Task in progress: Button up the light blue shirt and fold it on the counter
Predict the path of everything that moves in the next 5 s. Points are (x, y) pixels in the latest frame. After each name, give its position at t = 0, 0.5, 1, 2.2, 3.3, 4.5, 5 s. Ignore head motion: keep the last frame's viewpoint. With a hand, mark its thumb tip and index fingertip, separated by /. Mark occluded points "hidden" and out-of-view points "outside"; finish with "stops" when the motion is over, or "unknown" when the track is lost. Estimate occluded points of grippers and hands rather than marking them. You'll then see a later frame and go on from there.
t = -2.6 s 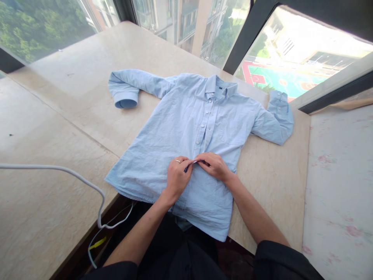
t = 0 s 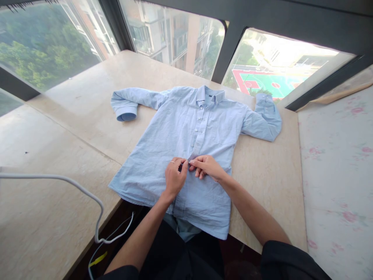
left hand: (186, 162)/(188, 164) (186, 162)/(187, 165) (186, 163)/(187, 165) (188, 181)/(184, 165) (186, 146)/(192, 146) (192, 143)/(193, 145) (193, 144)/(193, 146)
right hand: (188, 162)/(190, 167) (189, 163)/(190, 169) (188, 164)/(190, 169) (203, 169)/(204, 156) (203, 149)/(192, 135) (196, 145)/(190, 145) (196, 146)/(191, 146)

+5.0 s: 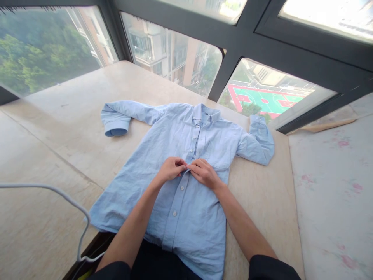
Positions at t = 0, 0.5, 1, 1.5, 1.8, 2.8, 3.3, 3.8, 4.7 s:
left hand: (188, 167)/(187, 168) (188, 167)/(188, 168) (187, 166)/(188, 167) (186, 165)/(185, 165) (185, 170)/(187, 166) (185, 169)/(187, 162) (186, 170)/(186, 160) (186, 170)/(187, 161) (185, 170)/(186, 174)

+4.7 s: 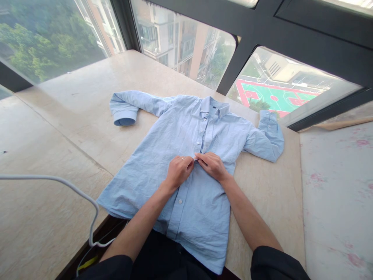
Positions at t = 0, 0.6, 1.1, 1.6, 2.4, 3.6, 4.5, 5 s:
light blue button-up shirt: (188, 159) (187, 159) (189, 159) (189, 156) (188, 153) (187, 162) (185, 167) (184, 167)
left hand: (191, 162)/(191, 165) (190, 160)/(190, 157) (190, 159)/(190, 156) (188, 157)/(191, 152) (190, 165)/(194, 156) (190, 177)/(186, 161) unknown
right hand: (199, 160)/(193, 156) (199, 158)/(196, 154) (195, 160)/(193, 161) (192, 160)/(193, 161) (201, 154)/(199, 152) (226, 188)/(224, 190) (226, 196)/(224, 198) (219, 199)/(219, 200)

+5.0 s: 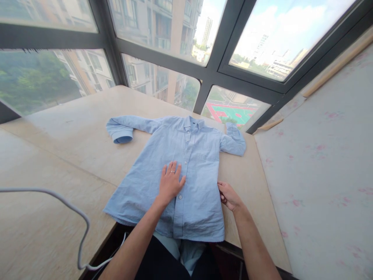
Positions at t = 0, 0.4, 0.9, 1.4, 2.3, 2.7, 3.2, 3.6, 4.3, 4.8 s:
right hand: (210, 185)/(211, 188) (206, 187)/(202, 188) (212, 188)/(214, 196) (220, 198)/(221, 200) (236, 212)/(233, 206) (237, 195)/(235, 202) (227, 185)/(223, 187) (225, 184)/(224, 182) (231, 175)/(228, 178) (226, 166)/(227, 168)

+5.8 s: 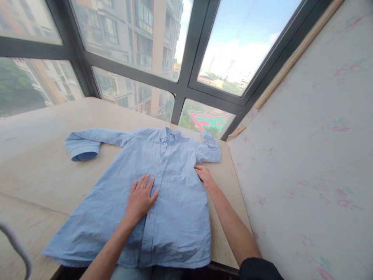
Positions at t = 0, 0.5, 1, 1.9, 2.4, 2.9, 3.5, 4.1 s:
right hand: (190, 169)/(191, 171) (199, 172)/(196, 175) (207, 174)/(205, 173) (193, 190)/(200, 196) (204, 196)/(205, 199) (206, 189)/(203, 194) (210, 227)/(205, 222) (218, 245)/(220, 245)

